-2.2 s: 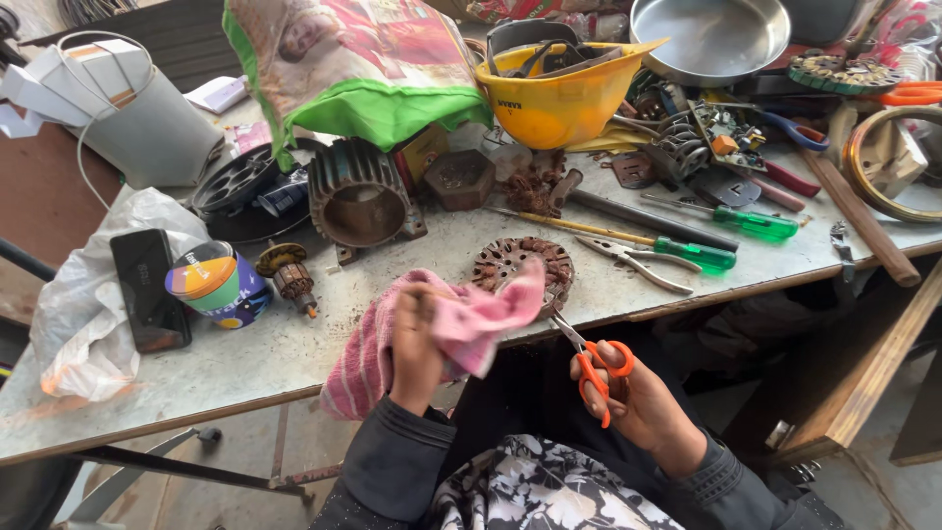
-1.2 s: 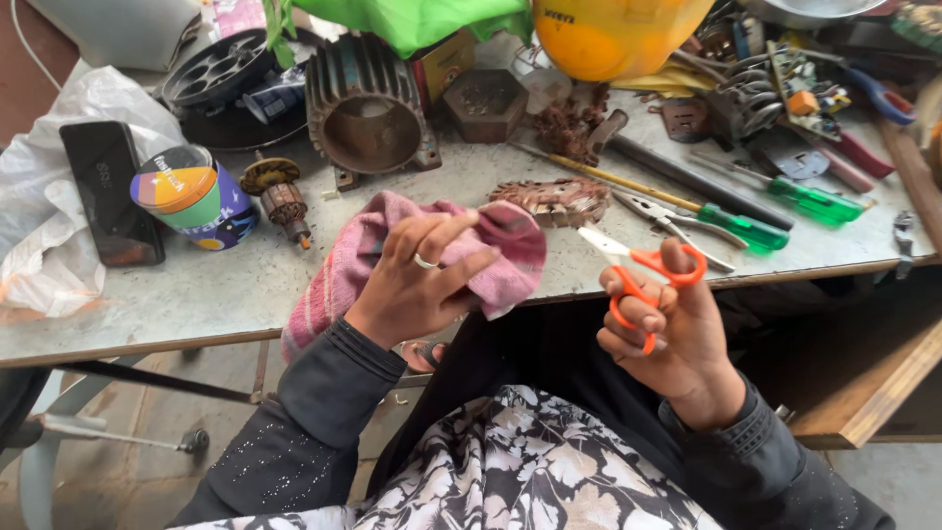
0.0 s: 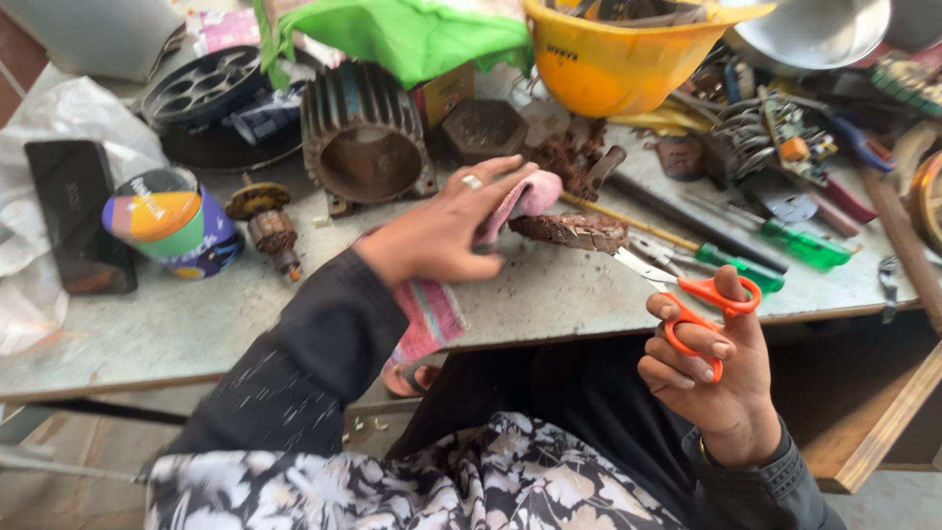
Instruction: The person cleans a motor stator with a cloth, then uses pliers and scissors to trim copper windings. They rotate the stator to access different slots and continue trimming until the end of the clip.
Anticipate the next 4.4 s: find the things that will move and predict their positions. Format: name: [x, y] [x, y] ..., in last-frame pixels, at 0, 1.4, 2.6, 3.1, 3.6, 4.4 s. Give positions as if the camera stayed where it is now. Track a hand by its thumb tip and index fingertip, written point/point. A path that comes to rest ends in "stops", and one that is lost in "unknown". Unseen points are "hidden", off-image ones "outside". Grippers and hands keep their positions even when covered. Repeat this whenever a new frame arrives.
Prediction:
pink striped cloth: [456, 265] [492, 270] [487, 281] [486, 280] [490, 276] [487, 301]
round stator with copper windings: [568, 233] [567, 229] [555, 216] [553, 204] [568, 205] [580, 277]
orange-handled scissors: [689, 297] [632, 326] [567, 262] [560, 252] [598, 283] [658, 407]
left hand: [490, 264]/[531, 175] [533, 213]/[534, 185] [529, 220]/[522, 197] [527, 222]/[517, 203] [538, 237]/[526, 190] [539, 294]/[566, 259]
right hand: [732, 268]/[679, 315] [628, 346]/[606, 326] [558, 296]/[579, 261] [556, 279]/[578, 240] [588, 316]/[584, 286] [651, 451]/[646, 405]

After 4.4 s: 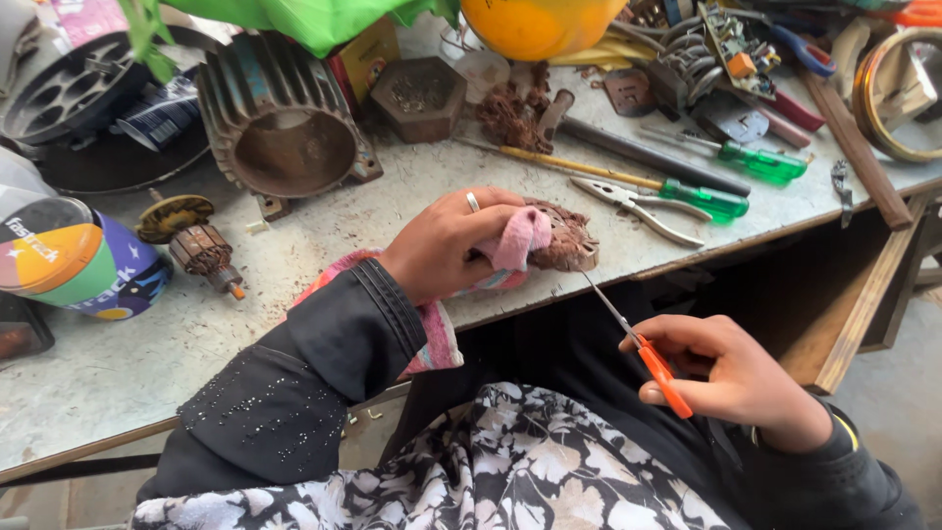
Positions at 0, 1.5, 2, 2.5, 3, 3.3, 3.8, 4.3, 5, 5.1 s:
pink striped cloth: [456, 280] [456, 290] [453, 288] [445, 287] stops
round stator with copper windings: [548, 236] [543, 240] [542, 238] [535, 224] [529, 225] [526, 221] [525, 220] [519, 217] stops
orange-handled scissors: [643, 350] [630, 344] [623, 338] [614, 307] [559, 336] [557, 326] [598, 306] [560, 323] [591, 303] [588, 304]
left hand: [509, 261]/[531, 221] [509, 289]/[531, 240] [513, 288]/[532, 244] [507, 279]/[522, 238] [503, 281]/[519, 240] [503, 277]/[519, 237] [499, 274]/[515, 232] stops
right hand: [644, 394]/[631, 350] [624, 386]/[632, 330] [634, 361]/[602, 353] [661, 294]/[595, 341] [543, 362]/[559, 335] [544, 355]/[560, 324] [648, 289]/[575, 335] [547, 347]/[554, 337] [630, 282]/[574, 330] [610, 289]/[576, 332]

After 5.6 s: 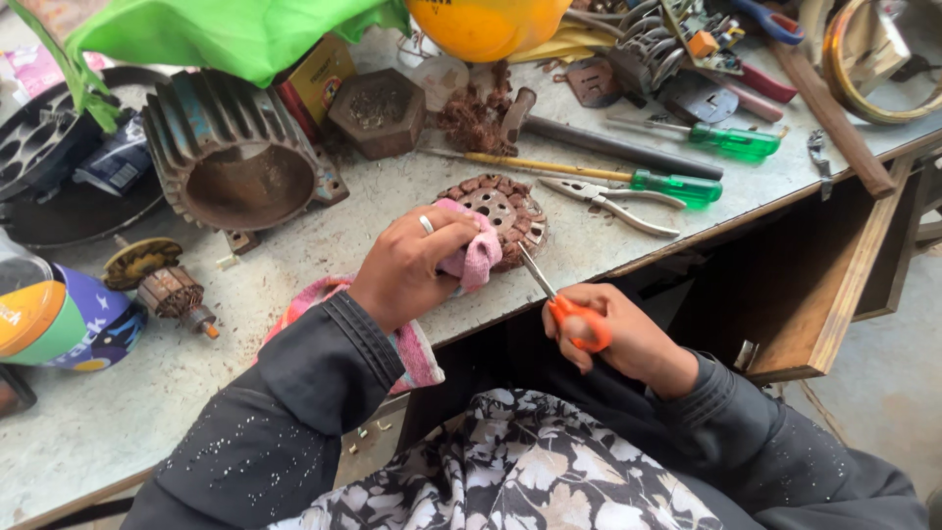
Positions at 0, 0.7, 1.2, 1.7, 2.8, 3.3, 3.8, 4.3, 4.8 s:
pink striped cloth: [415, 300] [415, 304] [418, 297] [418, 298] [420, 297] [420, 301] [415, 305] [395, 297] [383, 307]
round stator with copper windings: [489, 221] [488, 223] [488, 218] [486, 219] [488, 221] [486, 221] [488, 227] [506, 263] [504, 262]
orange-handled scissors: [564, 309] [561, 312] [565, 292] [552, 316] [561, 301] [562, 301] [560, 328] [588, 368] [592, 361]
left hand: [474, 276]/[481, 236] [469, 279]/[477, 244] [468, 276]/[478, 240] [464, 271]/[479, 247] [465, 279]/[479, 249] [469, 278]/[481, 250] [473, 279]/[491, 261] [495, 323]/[512, 312] [491, 326]/[507, 313]
right hand: [567, 322]/[554, 336] [558, 323]/[553, 346] [590, 262]/[548, 325] [532, 333]/[554, 337] [557, 305]/[554, 332] [589, 278]/[545, 336] [540, 349]/[550, 356] [605, 389]/[551, 389] [600, 374]/[582, 406]

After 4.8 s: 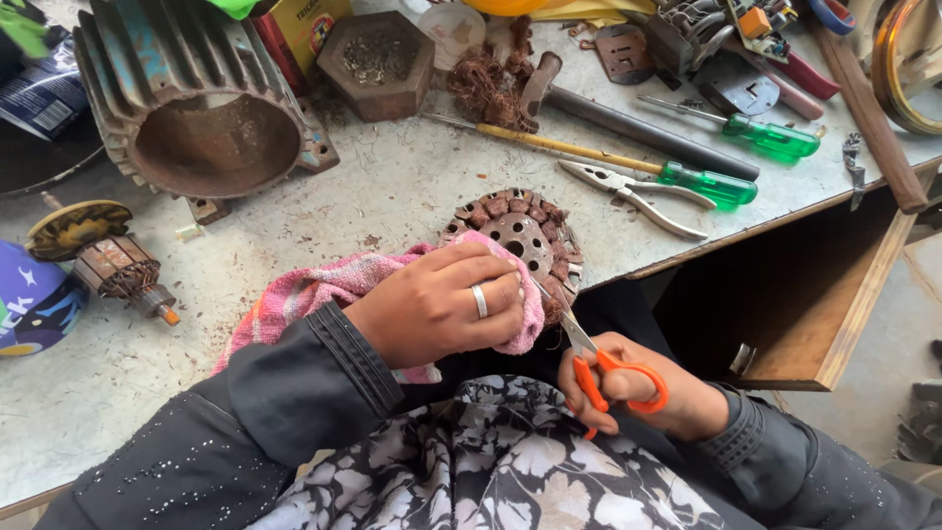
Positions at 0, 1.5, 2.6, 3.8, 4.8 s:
pink striped cloth: [375, 294] [363, 297] [352, 280] [358, 277] [368, 284]
round stator with copper windings: [514, 253] [506, 222] stops
orange-handled scissors: [599, 365] [556, 324] [527, 329] [532, 340] [547, 316]
left hand: [494, 322]/[513, 309] [490, 312]/[511, 258] [498, 309]/[534, 289] [510, 334]/[555, 314] [481, 296]/[501, 248]
right hand: [611, 383]/[582, 409] [585, 307]/[528, 322] [533, 321]/[505, 327] [532, 331]/[501, 345] [573, 301]/[516, 331]

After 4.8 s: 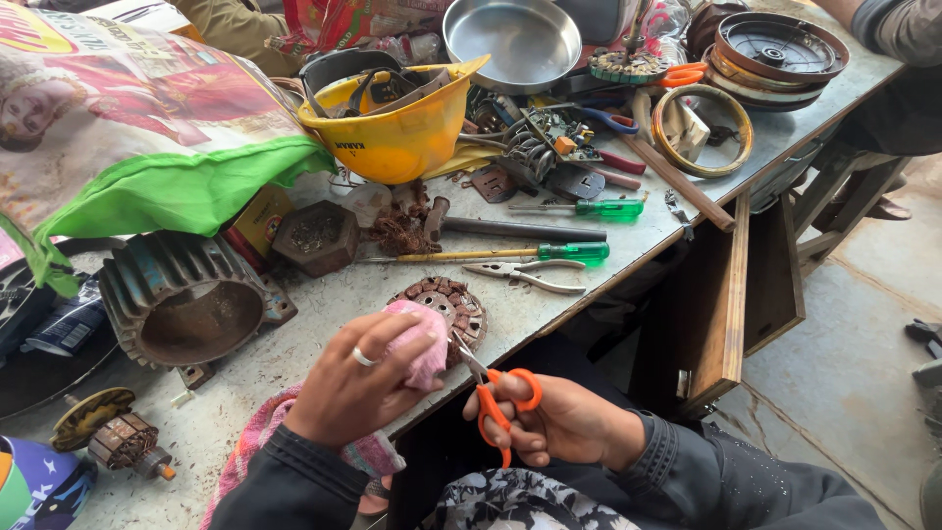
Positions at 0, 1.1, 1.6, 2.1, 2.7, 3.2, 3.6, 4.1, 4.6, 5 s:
pink striped cloth: [331, 400] [345, 407] [358, 403] [354, 398] [372, 389] [388, 389] [340, 415] [335, 423] [347, 414] [350, 412]
round stator with copper windings: [436, 317] [439, 303] [455, 319] [441, 319] [445, 332] [473, 327] stops
orange-handled scissors: [493, 390] [483, 337] [512, 379] [482, 393] [484, 424] [522, 425] [526, 420] [533, 408] [542, 401] [551, 391]
left hand: [432, 388]/[431, 341] [393, 342]/[387, 296] [401, 368]/[390, 320] [354, 323]/[367, 326] [411, 347]/[362, 304] [440, 348]/[406, 302] [451, 352]/[395, 302] [447, 353]/[382, 307] [441, 418]/[442, 354] [441, 393]/[459, 337]
right hand: [508, 370]/[473, 412] [507, 299]/[461, 359] [537, 340]/[492, 402] [488, 368]/[459, 417] [482, 450]/[469, 442] [521, 458]/[506, 434] [535, 434]/[511, 443] [536, 418]/[518, 432] [555, 395]/[533, 431] [568, 371]/[543, 424]

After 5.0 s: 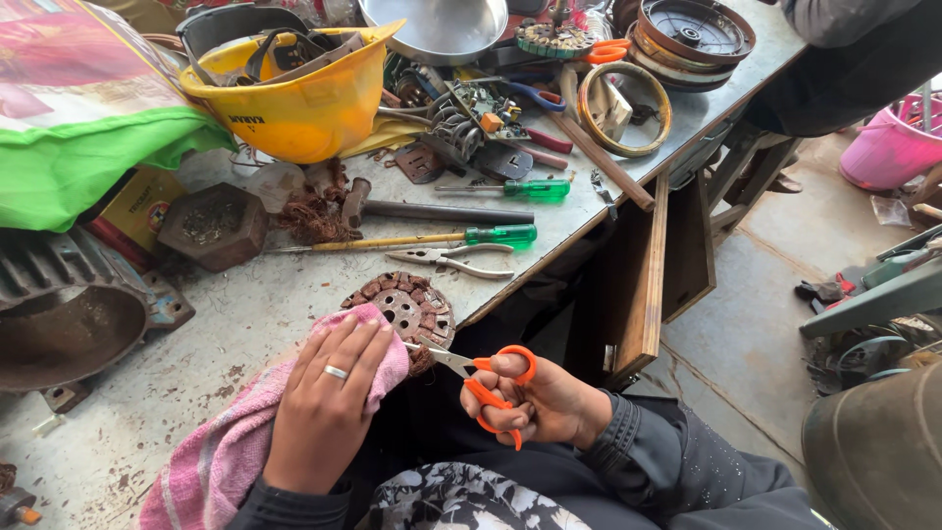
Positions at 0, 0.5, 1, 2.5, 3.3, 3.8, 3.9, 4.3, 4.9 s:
pink striped cloth: [265, 420] [273, 428] [274, 437] [281, 443] [277, 444] [276, 439] [276, 437] [273, 401] [272, 391]
round stator with copper windings: [400, 317] [396, 317] [396, 329] [393, 331] [389, 328] [391, 330] [392, 331] [358, 319] [327, 311]
orange-handled scissors: [483, 377] [473, 390] [474, 396] [490, 404] [492, 390] [480, 404] [472, 398] [506, 364] [430, 417]
left hand: [369, 388]/[385, 330] [383, 371]/[389, 323] [384, 384]/[394, 338] [394, 377]/[399, 340] [396, 375]/[396, 334] [394, 373]/[387, 331] [389, 375]/[389, 332] [357, 370]/[340, 321] [448, 407]/[435, 350]
right hand: [499, 356]/[476, 410] [492, 369]/[457, 422] [498, 365]/[454, 428] [483, 426]/[480, 439] [487, 411]/[503, 426] [462, 434]/[495, 408] [456, 432]/[489, 401] [487, 408]/[512, 350] [444, 433]/[442, 391]

